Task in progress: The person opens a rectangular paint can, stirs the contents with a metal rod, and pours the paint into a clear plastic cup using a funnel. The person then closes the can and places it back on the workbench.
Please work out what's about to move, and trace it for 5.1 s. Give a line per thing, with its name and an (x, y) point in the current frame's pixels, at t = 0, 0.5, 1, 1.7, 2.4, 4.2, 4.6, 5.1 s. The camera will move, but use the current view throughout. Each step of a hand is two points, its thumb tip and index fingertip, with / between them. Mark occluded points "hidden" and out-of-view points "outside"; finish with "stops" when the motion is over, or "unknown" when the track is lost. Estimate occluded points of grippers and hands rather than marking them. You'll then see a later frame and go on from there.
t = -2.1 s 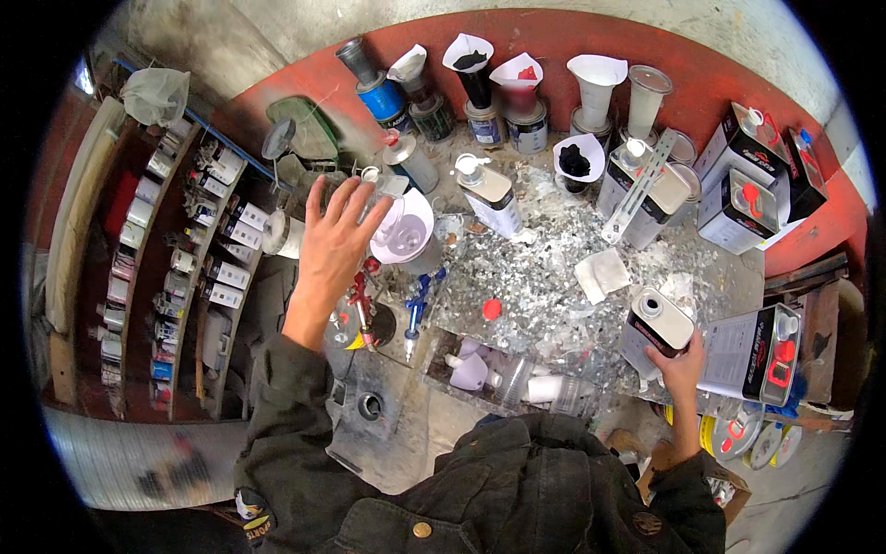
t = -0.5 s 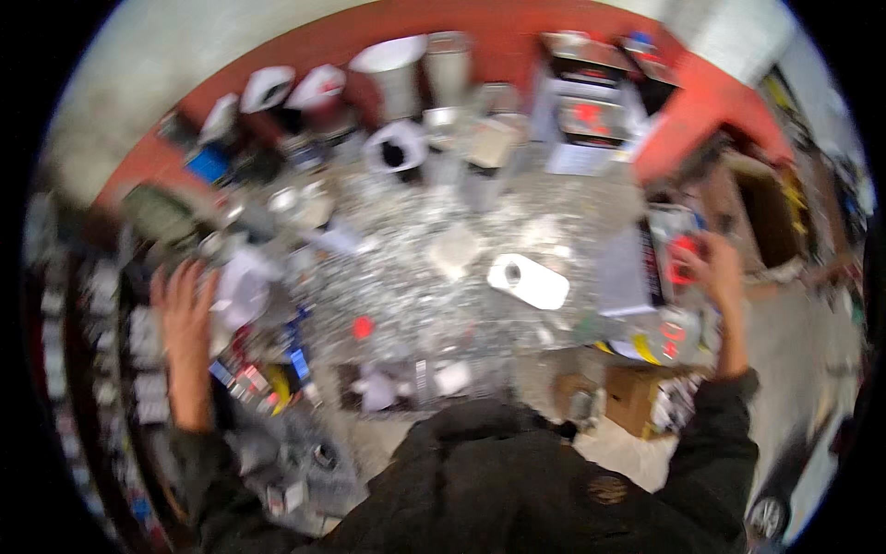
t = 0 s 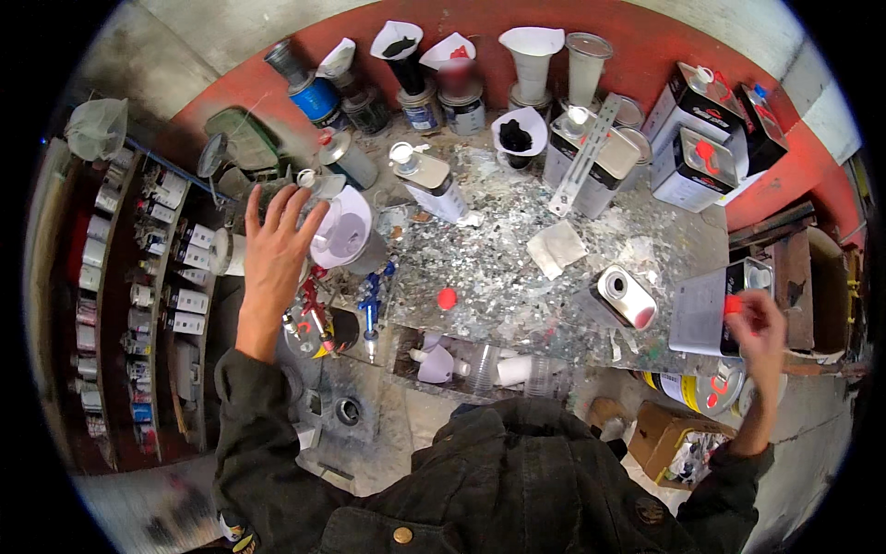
small rectangular metal can: (623, 299) (623, 299) (623, 299) (623, 299) (623, 299) (623, 299) (603, 296) (611, 295)
red screw cap: (732, 305) (623, 285) (617, 283) (612, 284) (613, 284) (608, 283) (606, 281) (619, 271)
left hand: (299, 237)/(316, 204) (291, 237)/(308, 203) (292, 241)/(309, 209) (295, 240)/(310, 210) (291, 245)/(307, 213) (292, 246)/(310, 212) (294, 244)/(309, 213) (287, 248)/(296, 222)
right hand: (732, 315)/(738, 303) (629, 298)/(625, 277) (619, 296)/(628, 278) (626, 297)/(614, 281) (620, 295)/(637, 280) (619, 296)/(637, 283) (611, 298)/(630, 267) (625, 313)/(644, 286)

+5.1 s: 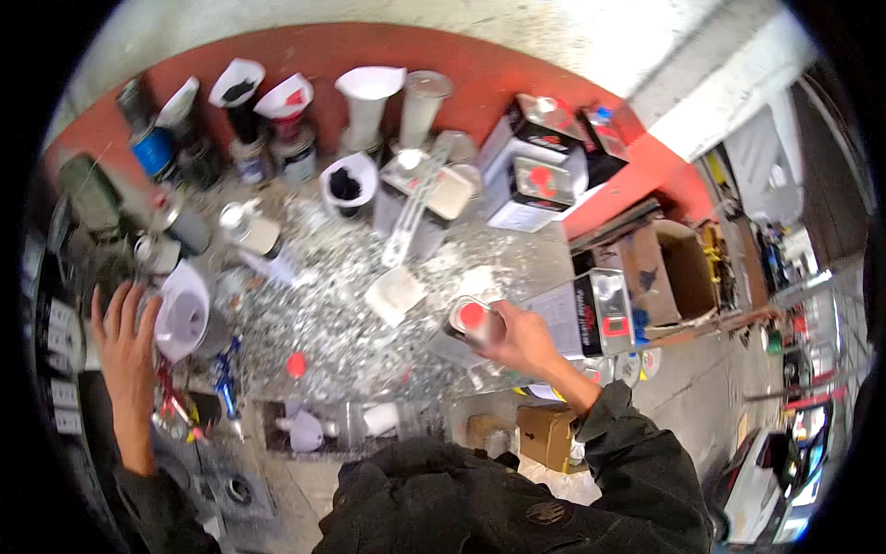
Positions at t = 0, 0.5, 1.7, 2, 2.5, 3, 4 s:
small rectangular metal can: (465, 332) (642, 168) (661, 125) (642, 129) stops
red screw cap: (472, 314) (669, 127) (690, 100) (683, 100) (666, 99) stops
clear plastic cup: hidden hidden (125, 307) (140, 295) (130, 293) (277, 391) (349, 268)
perforated metal mixing stick: (413, 208) (413, 208) (413, 208) (413, 208) (413, 208) (428, 200) (538, 276)
left hand: (141, 329)/(146, 298) (135, 324)/(142, 292) (128, 327)/(135, 281) (127, 309)/(142, 268) (135, 322)/(107, 273) (298, 411)/(262, 373) (366, 286)/(348, 258)
right hand: (483, 347)/(498, 319) (664, 152)/(672, 161) (660, 163)/(665, 162) (641, 165)/(649, 159) (587, 190)/(587, 177) (432, 246)/(421, 214) (596, 299)/(583, 286)

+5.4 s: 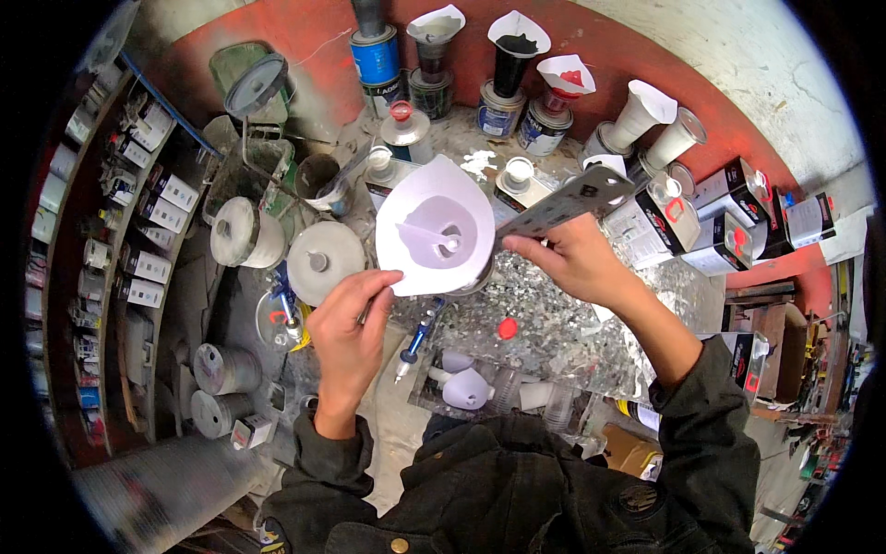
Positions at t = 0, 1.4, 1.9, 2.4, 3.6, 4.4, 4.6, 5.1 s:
perforated metal mixing stick: (561, 208) (556, 197) (566, 178) (557, 185) (569, 175) (549, 191) (570, 186) (531, 210)
white paper strainer funnel: (435, 230) (434, 223) (438, 220) (437, 221) (436, 221) (437, 223) (438, 223) (399, 211)
left hand: (387, 291)/(391, 273) (380, 284)/(388, 268) (386, 283)/(389, 267) (387, 281)/(391, 265) (387, 282)/(392, 265) (386, 286)/(392, 268) (385, 288)/(392, 271) (366, 278)/(367, 264)
right hand: (511, 247)/(515, 236) (505, 249)/(497, 235) (504, 240)/(496, 226) (505, 239)/(496, 225) (500, 239)/(513, 237) (501, 247)/(494, 233) (502, 237)/(495, 223) (501, 240)/(492, 221)

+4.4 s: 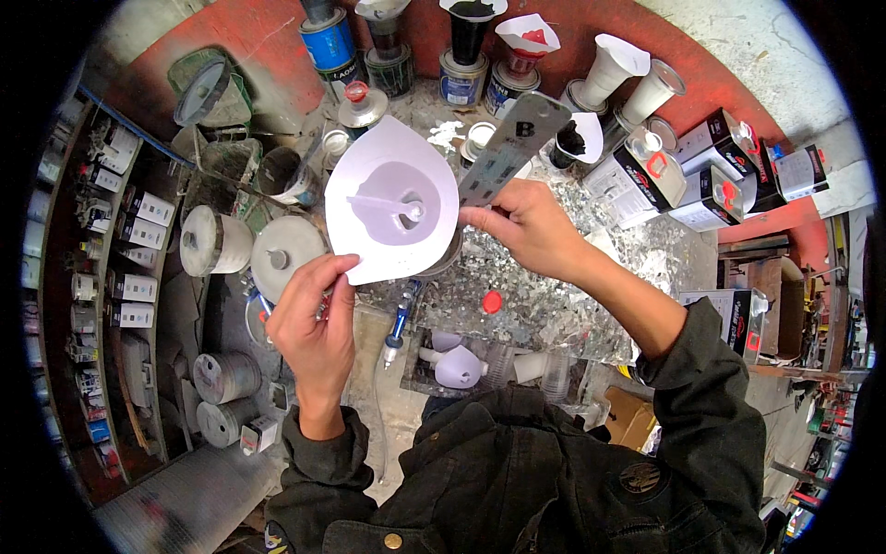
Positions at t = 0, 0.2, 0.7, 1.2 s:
perforated metal mixing stick: (507, 152) (529, 143) (490, 174) (507, 155)
white paper strainer funnel: (392, 202) (394, 203) (353, 196) (367, 194)
left hand: (345, 277)/(348, 257) (345, 279)/(348, 260) (326, 270)/(327, 255) (335, 262)/(339, 246)
right hand: (465, 220)/(458, 205) (465, 209)/(457, 195) (466, 211)/(455, 193) (468, 197)/(459, 179)

